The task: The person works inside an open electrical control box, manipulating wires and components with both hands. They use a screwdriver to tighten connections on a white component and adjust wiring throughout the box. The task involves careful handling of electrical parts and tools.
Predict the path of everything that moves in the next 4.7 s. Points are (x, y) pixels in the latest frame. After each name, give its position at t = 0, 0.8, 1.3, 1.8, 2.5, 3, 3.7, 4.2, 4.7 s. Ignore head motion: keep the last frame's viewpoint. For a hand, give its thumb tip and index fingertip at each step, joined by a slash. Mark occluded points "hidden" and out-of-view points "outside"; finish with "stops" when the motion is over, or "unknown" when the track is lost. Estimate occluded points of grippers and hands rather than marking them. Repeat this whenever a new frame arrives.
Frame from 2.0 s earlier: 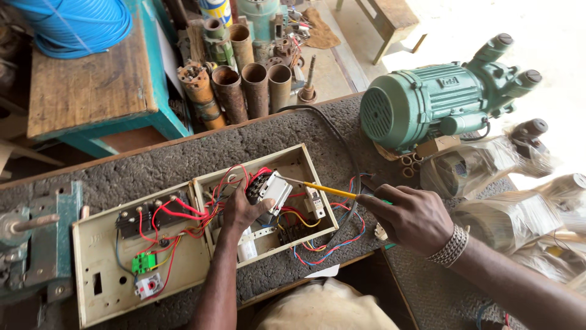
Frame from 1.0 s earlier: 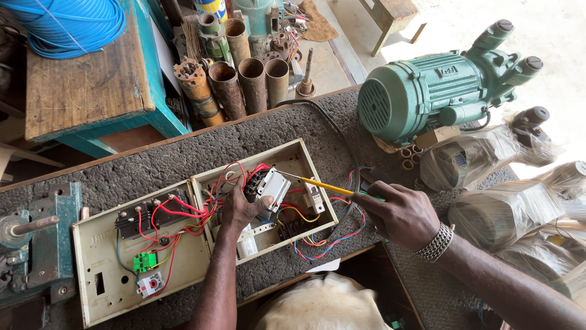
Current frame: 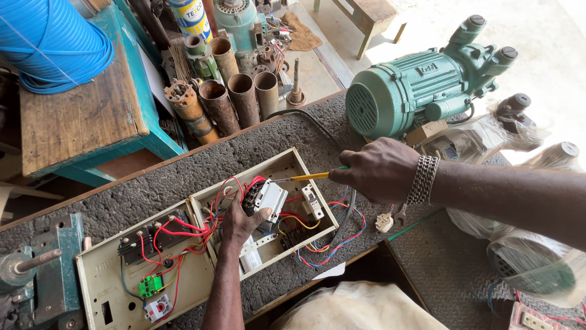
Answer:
yellow screwdriver with green handle: (324, 175) (320, 178) (322, 179) (326, 180) (358, 154) (357, 169) stops
left hand: (271, 212)/(250, 188) (269, 213)/(253, 189) (269, 213)/(251, 190) (273, 212)/(244, 185) (274, 210)/(254, 187) (277, 206)/(254, 198) (267, 192)/(262, 194) (274, 220)/(256, 188) (257, 213)/(251, 191)
right hand: (351, 184)/(330, 174) (341, 188)/(333, 176) (344, 187)/(329, 178) (348, 194)/(331, 176) (370, 186)/(363, 165) (301, 213)/(293, 181) (285, 204)/(279, 184) (292, 198)/(286, 181) (297, 188)/(287, 172)

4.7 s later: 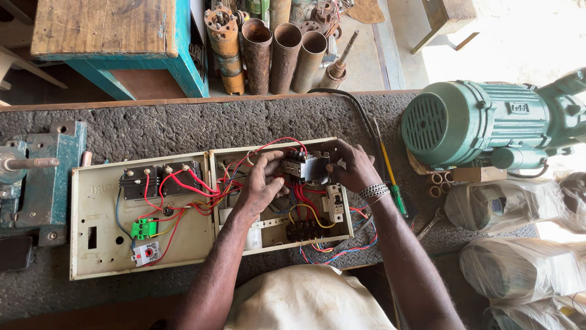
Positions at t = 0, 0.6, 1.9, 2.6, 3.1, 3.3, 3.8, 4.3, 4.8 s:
left hand: (280, 181)/(280, 155) (281, 183)/(282, 153) (263, 164)/(267, 165) (274, 172)/(271, 160) (292, 168)/(297, 157) (289, 161)/(292, 174) (285, 157)/(280, 166) (293, 162)/(290, 157) (290, 163)/(279, 167)
right hand: (330, 170)/(325, 149) (321, 166)/(324, 156) (301, 181)/(328, 146) (307, 180)/(325, 144) (313, 183)/(331, 146) (316, 184)/(331, 144) (320, 186)/(336, 135) (320, 170)/(323, 152) (316, 168)/(318, 155)

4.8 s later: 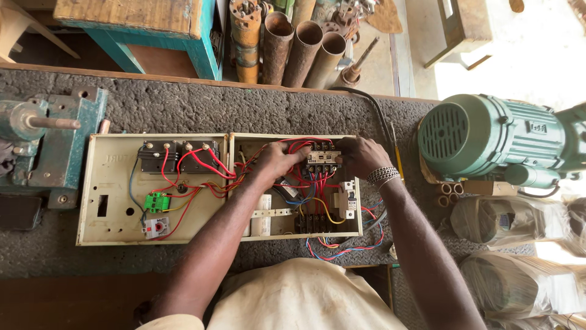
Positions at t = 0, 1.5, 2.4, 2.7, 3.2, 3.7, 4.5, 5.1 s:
left hand: (309, 152)/(296, 156) (303, 161)/(294, 158) (314, 197)/(315, 181) (325, 197)/(330, 180) (324, 204)/(324, 190) (327, 193)/(321, 192) (333, 186)/(327, 182) (332, 187)/(328, 182)
right hand: (335, 159)/(337, 147) (339, 164)/(340, 151) (341, 162)/(339, 151) (341, 164)/(339, 152) (340, 165)/(338, 152) (340, 164)/(339, 151) (341, 190)/(342, 177) (333, 192)/(340, 185)

